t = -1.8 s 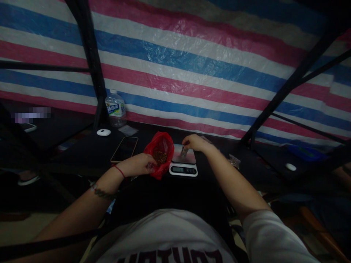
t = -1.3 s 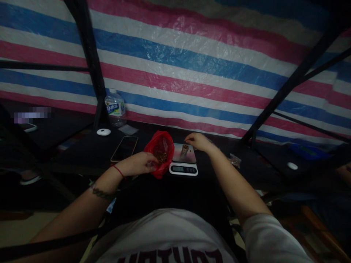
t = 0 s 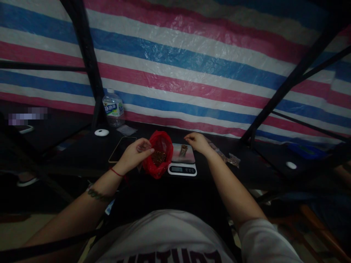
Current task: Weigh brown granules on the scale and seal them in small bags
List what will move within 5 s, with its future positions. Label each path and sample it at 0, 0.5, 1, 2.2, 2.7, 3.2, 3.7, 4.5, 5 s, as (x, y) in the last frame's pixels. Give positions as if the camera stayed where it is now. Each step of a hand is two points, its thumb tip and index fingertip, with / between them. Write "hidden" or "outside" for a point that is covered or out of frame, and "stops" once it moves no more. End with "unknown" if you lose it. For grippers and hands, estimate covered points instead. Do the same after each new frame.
small clear zip bag for granules: (144, 148) (145, 154) (155, 151) (161, 145) (164, 147) (163, 144) (156, 150) (182, 159) (185, 155)
clump of brown granules: (183, 151) hidden hidden (184, 149) (174, 142) (172, 141) hidden hidden hidden
left hand: (154, 150)/(151, 147) (153, 159)/(151, 157) (164, 160)/(159, 150) (169, 147)/(166, 141) (171, 153)/(168, 144) (170, 150)/(167, 143) (160, 138)/(161, 133) (182, 167)/(185, 161) (185, 164)/(186, 160)
right hand: (186, 139)/(182, 139) (167, 145)/(161, 146) (173, 145)/(167, 145) (183, 151)/(183, 145) (169, 149)/(169, 136) (169, 146)/(164, 135) (182, 153)/(182, 145) (189, 152)/(189, 153) (192, 148)/(189, 149)

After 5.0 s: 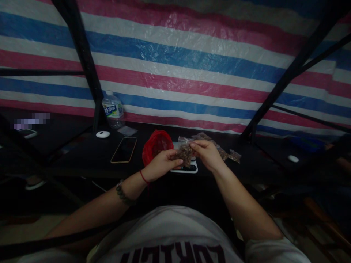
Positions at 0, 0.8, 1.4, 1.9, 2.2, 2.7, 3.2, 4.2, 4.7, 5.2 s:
small clear zip bag for granules: (185, 153) (182, 155) (181, 159) (180, 159) (180, 162) (180, 167) (188, 158) (187, 150) (188, 150) (186, 152)
left hand: (185, 160)/(186, 157) (177, 149)/(174, 149) (178, 151)/(174, 152) (178, 152)/(176, 152) (180, 155)/(178, 156) (181, 156)/(179, 158) (188, 166)/(187, 169) (185, 169)/(184, 174) (184, 166)/(182, 174) (187, 167)/(183, 171)
right hand: (191, 145)/(189, 146) (187, 149)/(187, 150) (187, 149)/(187, 152) (185, 150)/(185, 152) (183, 153)/(182, 155) (181, 155)/(184, 158) (194, 146)/(191, 147) (193, 152)/(189, 158) (194, 153)/(188, 156) (187, 160)/(183, 157)

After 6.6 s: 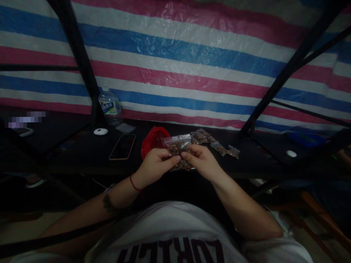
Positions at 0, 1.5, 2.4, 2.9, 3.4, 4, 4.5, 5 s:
small clear zip bag for granules: (179, 151) (177, 151) (211, 146) (221, 154) stops
small filled bag of granules: (219, 148) (219, 148) (221, 147) (221, 147) (225, 148) hidden hidden (226, 147)
small filled bag of granules: (201, 137) (201, 137) hidden hidden (209, 137) (214, 141) (201, 146) (201, 146)
left hand: (181, 159)/(176, 167) (177, 149)/(177, 147) (203, 140)/(202, 140) unknown
right hand: (180, 154)/(178, 156) (176, 152)/(175, 145) (216, 138)/(214, 138) (220, 146)/(223, 139) (220, 151)/(223, 148) (221, 147)/(222, 145) (214, 142)/(214, 138) (213, 154)/(214, 146)

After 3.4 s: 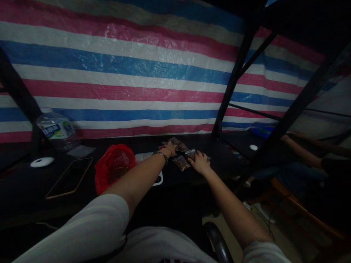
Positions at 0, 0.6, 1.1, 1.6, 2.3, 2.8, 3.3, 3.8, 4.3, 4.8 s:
small clear zip bag for granules: (182, 163) (182, 163) (182, 164) (180, 164) (179, 161) (172, 163) (159, 165) (159, 165) hidden hidden
small filled bag of granules: (179, 145) (182, 150) (169, 158) stops
left hand: (177, 156)/(178, 146) (185, 161)/(180, 157) (185, 168)/(181, 157) (180, 162)/(179, 159) (181, 166)/(179, 161) unknown
right hand: (189, 159)/(193, 155) (190, 154)/(192, 152) (184, 150)/(184, 146) (181, 164)/(183, 154) (182, 154)/(181, 150) (175, 147)/(175, 145) (187, 147)/(187, 141) (175, 152)/(174, 151) (165, 164)/(170, 171) (164, 163)/(168, 172)

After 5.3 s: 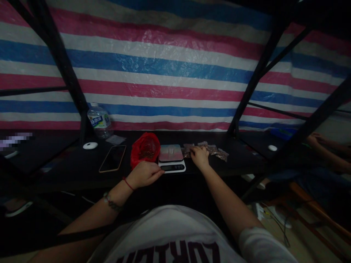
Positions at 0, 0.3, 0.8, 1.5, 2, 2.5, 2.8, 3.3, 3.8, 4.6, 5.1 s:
small clear zip bag for granules: hidden (188, 138) (168, 151) (168, 161) (163, 156) (166, 164) (166, 163) (166, 162) (165, 157) (161, 159) (138, 140)
left hand: (163, 172)/(157, 176) (168, 155)/(168, 152) (166, 157)/(164, 160) (167, 158)/(164, 161) (164, 154)/(162, 160) (171, 162)/(166, 169) (170, 158)/(167, 165) (165, 161)/(163, 166) (166, 160)/(166, 166) (163, 165)/(167, 154) (142, 140)/(141, 137)
right hand: (193, 152)/(191, 149) (194, 136)/(192, 137) (178, 147)/(178, 147) (170, 162)/(169, 159) (171, 154)/(173, 153) (164, 168)/(167, 168) (167, 162)/(168, 168) (170, 162)/(172, 168) (174, 160)/(170, 160) (171, 165)/(167, 159) (180, 151)/(175, 146)

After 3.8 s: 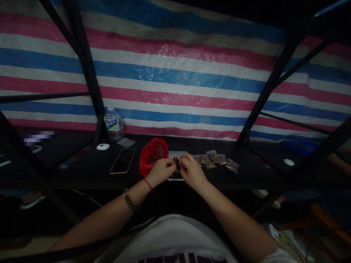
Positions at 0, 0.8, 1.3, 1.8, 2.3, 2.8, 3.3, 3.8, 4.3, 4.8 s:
small clear zip bag for granules: (177, 164) (175, 166) (152, 145) (151, 149) (155, 150) (153, 149) (154, 147) (152, 145) (172, 148) (178, 156)
left hand: (175, 166)/(174, 173) (173, 172)/(176, 160) (153, 145)/(152, 142) (149, 151)/(148, 143) (153, 149)/(152, 144) (154, 140)/(155, 140) (154, 139)/(156, 140) (154, 138)/(155, 139) (164, 141)/(164, 140) (174, 161)/(173, 156)
right hand: (183, 167)/(179, 167) (181, 173)/(176, 166) (189, 158)/(185, 153) (192, 158)/(193, 162) (193, 159)/(194, 163) (192, 159)/(192, 162) (192, 159)/(192, 163) (191, 159)/(192, 163) (187, 156)/(185, 154) (186, 156)/(188, 160)

